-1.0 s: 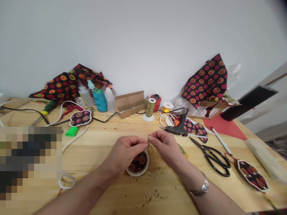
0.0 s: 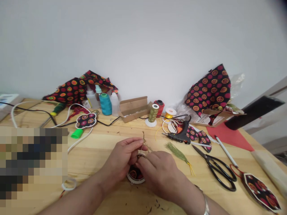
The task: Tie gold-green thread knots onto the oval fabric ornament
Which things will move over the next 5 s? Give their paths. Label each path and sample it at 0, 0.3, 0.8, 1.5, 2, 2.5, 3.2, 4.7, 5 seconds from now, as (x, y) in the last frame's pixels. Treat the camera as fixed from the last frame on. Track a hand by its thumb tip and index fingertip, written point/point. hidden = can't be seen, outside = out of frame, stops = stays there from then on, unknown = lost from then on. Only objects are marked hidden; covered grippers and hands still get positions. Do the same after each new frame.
gold-green thread: (145, 143) (145, 144) (148, 143) (151, 147) (152, 147) (152, 147) (150, 146) (154, 146) (157, 149)
left hand: (144, 141)/(145, 148) (145, 141)/(138, 147) (148, 144)/(148, 149) (150, 146)/(151, 152) (151, 146)/(152, 152) (151, 146)/(152, 150) (149, 145)/(150, 149) (151, 159)/(154, 168) (156, 184)/(158, 199)
right hand: (144, 166)/(142, 169) (133, 196)/(137, 190) (149, 144)/(149, 143) (150, 143)/(153, 146) (152, 142)/(153, 146) (151, 143)/(153, 147) (149, 144)/(152, 146) (156, 137)/(159, 142) (158, 136)/(161, 141)

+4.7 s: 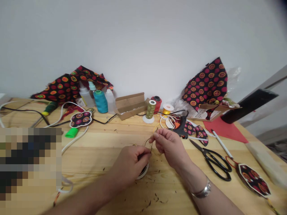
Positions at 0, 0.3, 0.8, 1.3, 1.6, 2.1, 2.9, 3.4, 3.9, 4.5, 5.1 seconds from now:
gold-green thread: (152, 142) (154, 145) (151, 145) (147, 142) (148, 143) (148, 143) (149, 144) (149, 143) (148, 143) (144, 139) (143, 139)
left hand: (149, 155)/(152, 164) (154, 179)/(156, 194) (137, 133)/(143, 133) (145, 139)/(150, 136) (148, 143)/(150, 143) (148, 145)/(149, 148) (148, 144)/(148, 147) (148, 145)/(149, 148) (148, 144)/(148, 148) (142, 137)/(143, 144) (142, 137)/(137, 146)
right hand: (153, 133)/(156, 138) (155, 132)/(158, 137) (150, 138)/(154, 143) (148, 140)/(151, 143) (148, 140)/(150, 143) (147, 141)/(151, 143) (147, 141)/(151, 144) (148, 141)/(151, 144) (148, 139)/(150, 143) (149, 143)/(148, 149) (139, 171)/(139, 173)

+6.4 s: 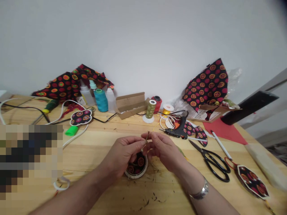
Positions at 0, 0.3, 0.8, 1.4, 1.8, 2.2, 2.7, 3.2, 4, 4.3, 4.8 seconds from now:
left hand: (146, 142)/(148, 147) (147, 142)/(148, 148) (147, 142)/(148, 148) (147, 141)/(147, 147) (147, 143)/(146, 150) (146, 141)/(147, 144) (151, 150)/(151, 154) (143, 141)/(145, 148) (146, 141)/(150, 136) (148, 143)/(150, 143) (148, 144)/(149, 146)
right hand: (151, 133)/(143, 138) (147, 138)/(143, 141) (147, 139)/(150, 145) (146, 140)/(147, 144) (147, 140)/(149, 144) (151, 138)/(151, 143) (151, 137)/(151, 142) (155, 133)/(156, 138) (148, 141)/(151, 144) stops

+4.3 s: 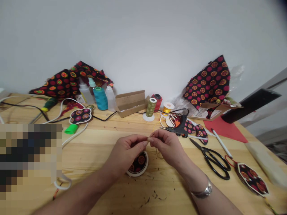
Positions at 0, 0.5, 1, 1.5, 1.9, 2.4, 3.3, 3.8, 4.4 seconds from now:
gold-green thread: (149, 140) (149, 141) (147, 140) (145, 136) (143, 135) (146, 136) (150, 145) (149, 142) (151, 149)
left hand: (148, 142)/(150, 141) (148, 142)/(149, 144) (146, 140)/(146, 143) (143, 135)/(144, 140) (142, 136)/(142, 137) (145, 138)/(143, 142) (150, 147)/(151, 153) (148, 142)/(147, 146) (152, 151)/(149, 158)
right hand: (149, 139)/(150, 142) (148, 139)/(150, 142) (149, 137)/(147, 141) (152, 138)/(153, 144) (142, 155)/(141, 160) (151, 134)/(152, 138) (150, 139)/(152, 144) (150, 133)/(151, 140) (149, 146)/(155, 153)

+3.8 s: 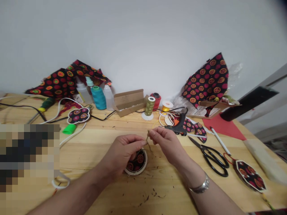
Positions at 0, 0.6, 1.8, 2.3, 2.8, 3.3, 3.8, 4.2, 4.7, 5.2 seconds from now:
gold-green thread: (148, 140) (149, 147) (146, 138) (148, 139) (148, 139) (148, 140) (149, 138) (149, 141) (153, 140) (148, 140)
left hand: (146, 140)/(146, 145) (151, 150)/(148, 157) (146, 139)/(146, 143) (146, 140)/(147, 144) (145, 139)/(144, 143) (147, 143)/(146, 144) (146, 150)/(150, 152) (147, 156)/(150, 161) (135, 142)/(135, 175) (142, 136)/(147, 130)
right hand: (149, 132)/(149, 139) (148, 144)/(154, 152) (145, 137)/(147, 140) (147, 136)/(150, 141) (149, 135)/(150, 138) (150, 134)/(151, 140) (150, 132)/(152, 137) (151, 132)/(155, 137) (155, 128)/(158, 133) (148, 136)/(150, 140)

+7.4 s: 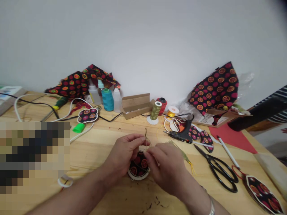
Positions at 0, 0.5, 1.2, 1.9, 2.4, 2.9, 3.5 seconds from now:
gold-green thread: (146, 140) (148, 141) (152, 143) (154, 144) (155, 144) (153, 143) (152, 143)
left hand: (146, 137)/(148, 142) (147, 139)/(140, 146) (152, 145)/(153, 149) (153, 146)/(153, 149) (153, 143)/(153, 149) (152, 144)/(153, 149) (151, 142)/(150, 150)
right hand: (148, 154)/(149, 160) (133, 197)/(137, 191) (151, 141)/(154, 143) (154, 139)/(157, 144) (154, 138)/(157, 143) (154, 138)/(155, 143) (151, 142)/(154, 145)

